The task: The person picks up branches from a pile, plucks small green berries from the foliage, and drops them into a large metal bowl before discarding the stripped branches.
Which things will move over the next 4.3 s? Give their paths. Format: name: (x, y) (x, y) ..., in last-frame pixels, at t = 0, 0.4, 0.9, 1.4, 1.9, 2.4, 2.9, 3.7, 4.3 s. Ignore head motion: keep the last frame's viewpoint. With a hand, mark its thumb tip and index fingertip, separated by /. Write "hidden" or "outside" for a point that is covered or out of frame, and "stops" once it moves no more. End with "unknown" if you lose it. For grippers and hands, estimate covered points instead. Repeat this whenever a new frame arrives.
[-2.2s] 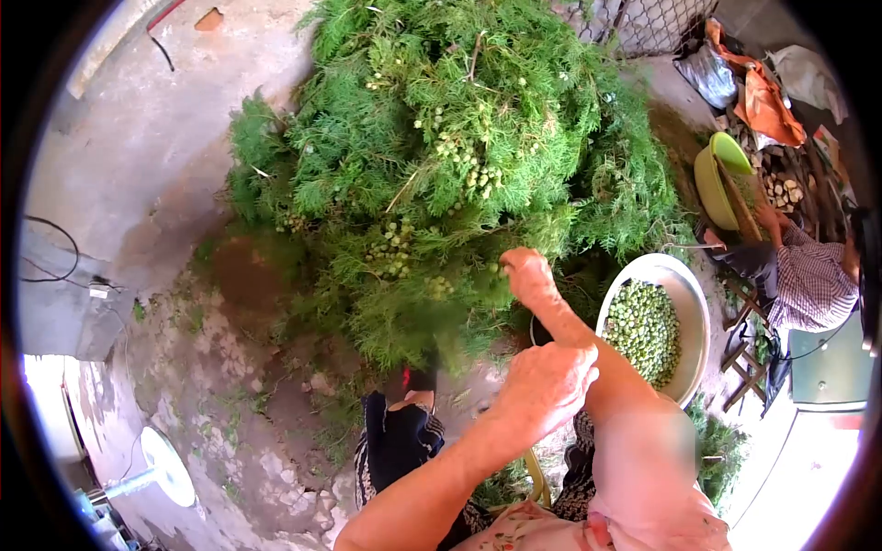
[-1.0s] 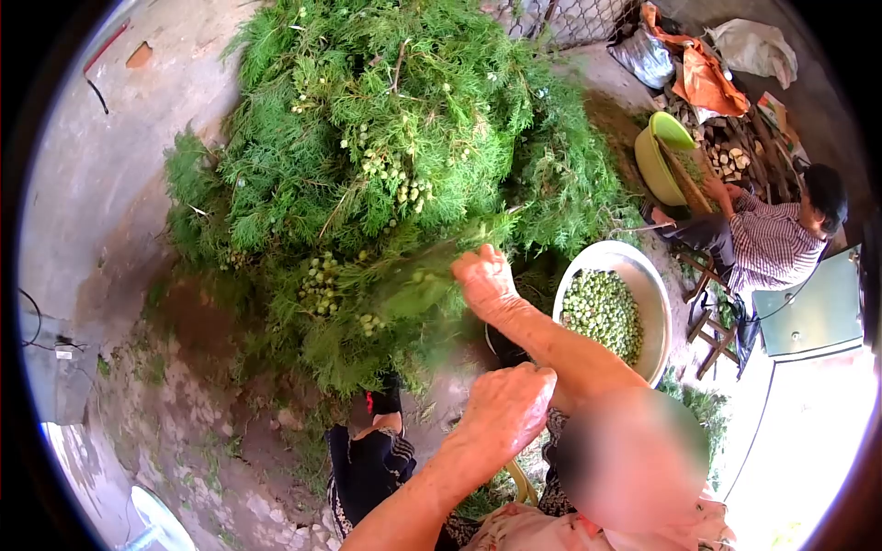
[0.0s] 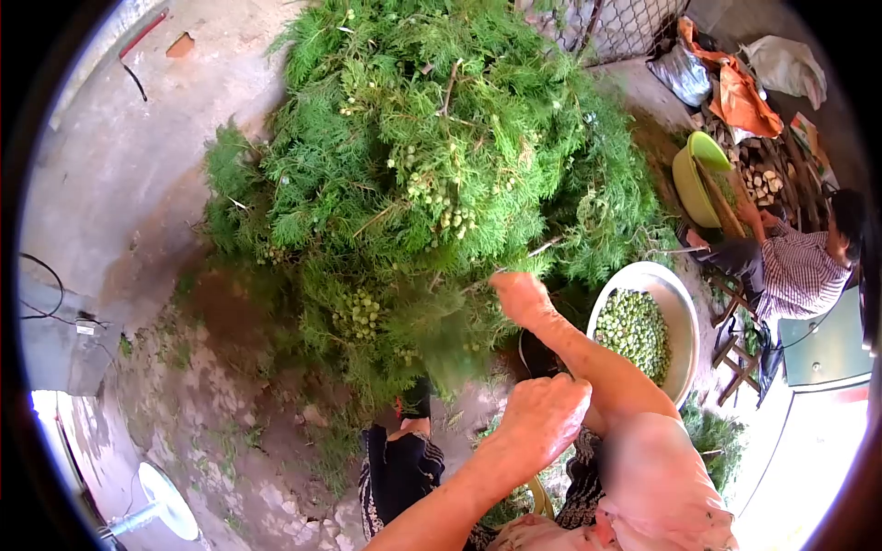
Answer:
leafy cypress branch with green berries: (438, 200) (428, 182) (438, 228) (432, 269) (476, 341) (514, 393) (636, 500) (618, 509) (607, 501)
cypress branch with long brown stem: (462, 292) (529, 279) stops
left hand: (574, 404)/(569, 401) (549, 372)/(538, 369) (541, 372)/(527, 371) (426, 331)/(413, 322) (484, 398)/(474, 384) (513, 461)/(510, 442) (555, 540)/(553, 520) (569, 513)/(555, 490) (563, 516)/(558, 493)
right hand: (501, 292)/(491, 285) (450, 216)/(459, 186) (474, 301)/(473, 274) (495, 319)/(487, 299) (506, 341)/(502, 320) (526, 422)/(528, 408) (561, 510)/(554, 483) (571, 517)/(569, 494) (564, 509)/(569, 501)

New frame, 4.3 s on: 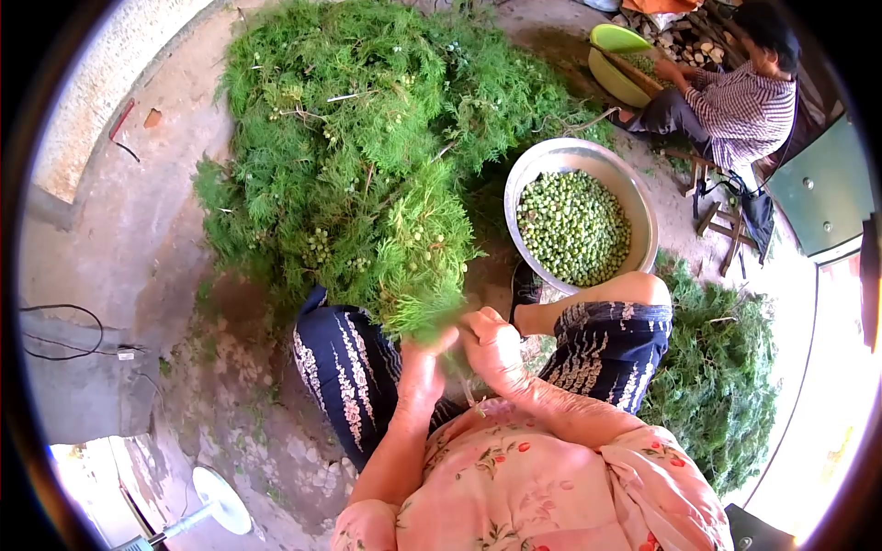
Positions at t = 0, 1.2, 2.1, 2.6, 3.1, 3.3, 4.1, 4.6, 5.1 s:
leafy cypress branch with green berries: (425, 262) (432, 260) (449, 272) (467, 275) (447, 279) (446, 274) (431, 262) (441, 267) (436, 262)
left hand: (446, 327)/(443, 308) (437, 325)/(439, 312) (448, 337)/(450, 323) (457, 341)/(461, 333) (435, 343)/(451, 336) (435, 347)/(453, 334) (443, 327)/(444, 313) (456, 332)/(449, 316) (443, 329)/(444, 303)
right hand: (463, 331)/(464, 321) (451, 333)/(457, 325) (478, 293)/(479, 294) (481, 282)/(476, 283) (590, 229)/(570, 223) (517, 273)/(508, 267) (491, 345)/(483, 334) (504, 347)/(487, 334) (470, 354)/(461, 324)

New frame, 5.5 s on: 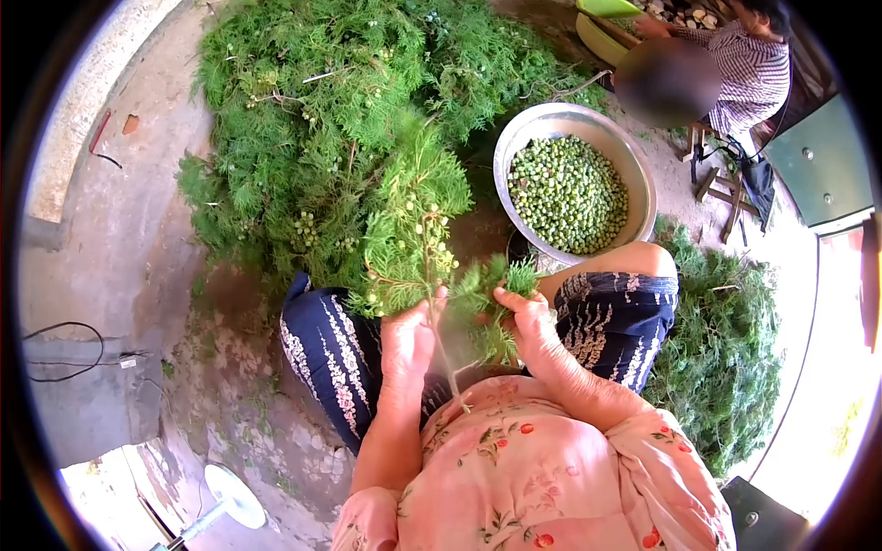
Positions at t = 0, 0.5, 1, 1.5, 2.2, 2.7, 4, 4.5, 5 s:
leafy cypress branch with green berries: (413, 234) (396, 241) (401, 255) (396, 260) (406, 257) (400, 265) (409, 269) stops
left hand: (426, 303)/(418, 280) (415, 300)/(402, 277) (427, 299)/(414, 282) (421, 297)/(419, 290) (441, 310)/(431, 295) (431, 303)/(422, 293) (426, 299)/(423, 294) (431, 304)/(426, 297) (437, 306)/(431, 303)
right hand: (501, 289)/(498, 286) (537, 263)/(540, 248) (449, 348)/(454, 338) (446, 364)/(440, 345) (462, 262)/(467, 252) (489, 277)/(486, 266) (465, 281)/(461, 273) (448, 298)/(453, 280) (472, 285)/(469, 275)

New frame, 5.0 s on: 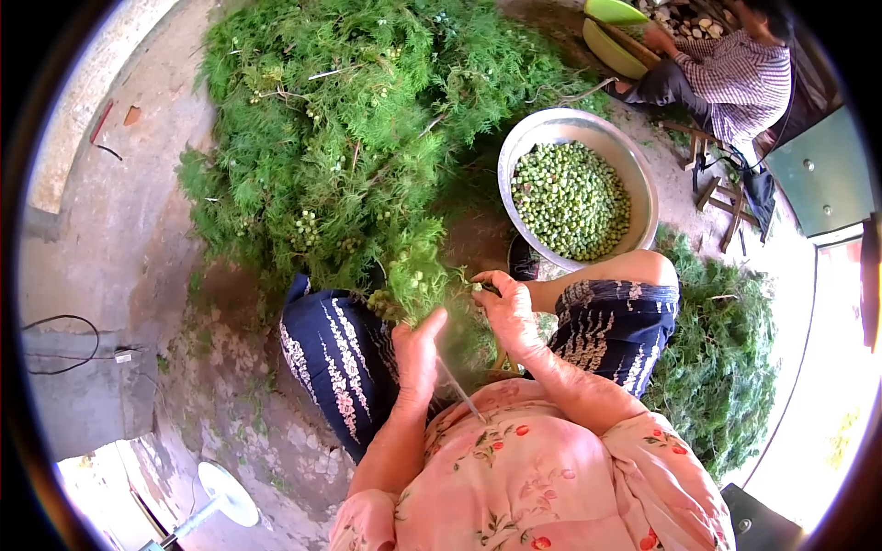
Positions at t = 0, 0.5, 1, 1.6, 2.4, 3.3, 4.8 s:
leafy cypress branch with green berries: (416, 278) (414, 280) (426, 278) (413, 279) (423, 283) (426, 277) (446, 253)
left hand: (441, 311)/(435, 308) (436, 310)/(422, 317) (443, 312)/(441, 315) (425, 302)/(426, 306) (425, 300)/(433, 313) (428, 308)/(431, 314) (460, 301)/(457, 290)
right hand: (477, 290)/(474, 281) (503, 274)/(502, 260) (482, 266)/(480, 265) (453, 317)/(453, 298) (468, 291)/(465, 292) (466, 295)/(464, 300) (486, 306)/(486, 291)

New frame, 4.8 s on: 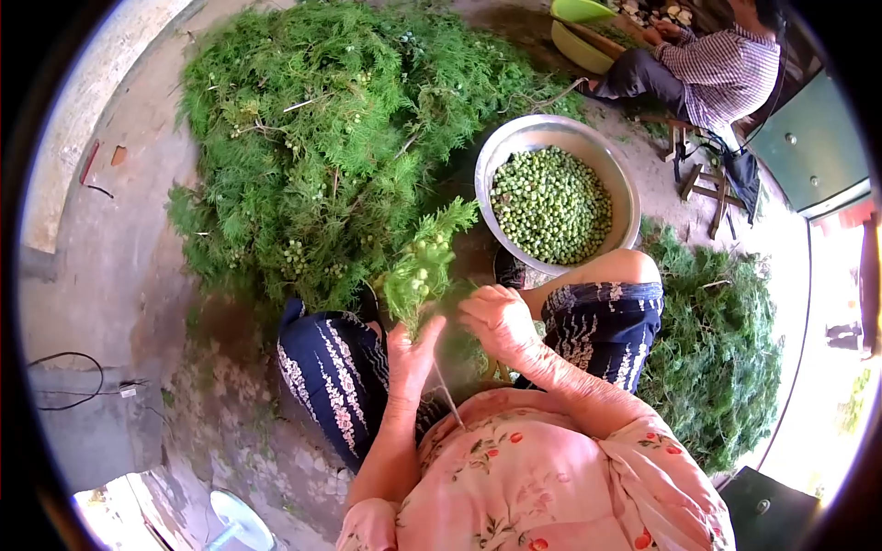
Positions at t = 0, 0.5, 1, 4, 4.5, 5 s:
leafy cypress branch with green berries: (422, 273) (438, 289) (436, 316) (502, 297) (452, 304) (456, 319)
left hand: (439, 317)/(435, 307) (450, 327)/(446, 314) (448, 329)/(433, 308) (489, 330)/(494, 301) (459, 304)/(467, 310) (454, 317)/(468, 328)
right hand: (465, 320)/(463, 306) (471, 288)/(468, 268) (476, 314)/(475, 301) (568, 291)/(554, 297) (520, 280)/(507, 279) (486, 308)/(483, 313)

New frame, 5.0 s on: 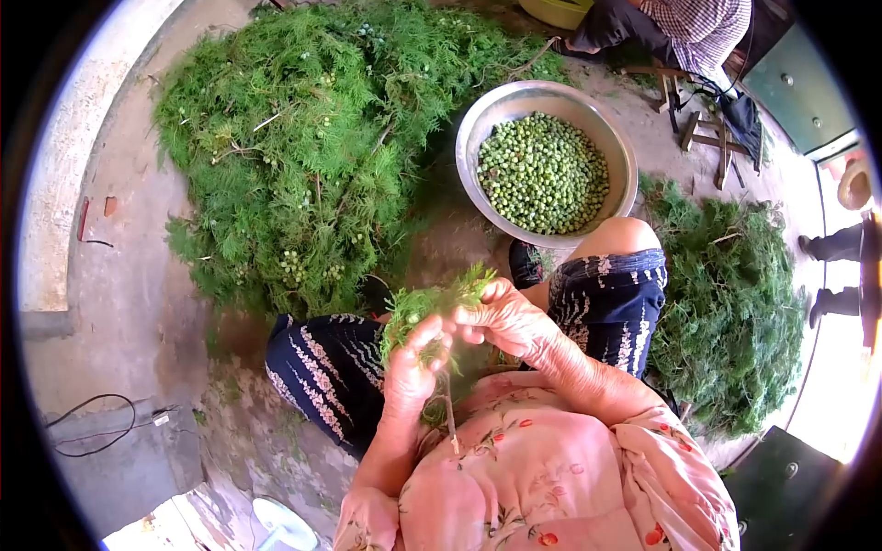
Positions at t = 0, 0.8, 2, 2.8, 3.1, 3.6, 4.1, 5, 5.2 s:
leafy cypress branch with green berries: (427, 320) (443, 338) (425, 306) (450, 309) (482, 308) (486, 306) (456, 273) (479, 213) (453, 217)
left hand: (427, 317)/(445, 326) (436, 328)/(446, 331) (430, 305)/(434, 298) (449, 319)/(448, 327) (467, 322)/(456, 315) (485, 292)/(463, 290) (431, 265)/(430, 260) (456, 327)/(445, 302) (415, 316)/(412, 303)
right hand: (454, 307)/(453, 311) (453, 305)/(443, 306) (466, 292)/(461, 293) (469, 326)/(455, 304) (478, 325)/(485, 318) (549, 240)/(537, 233) (465, 322)/(462, 335) (499, 260)/(494, 269) (490, 270)/(484, 285)

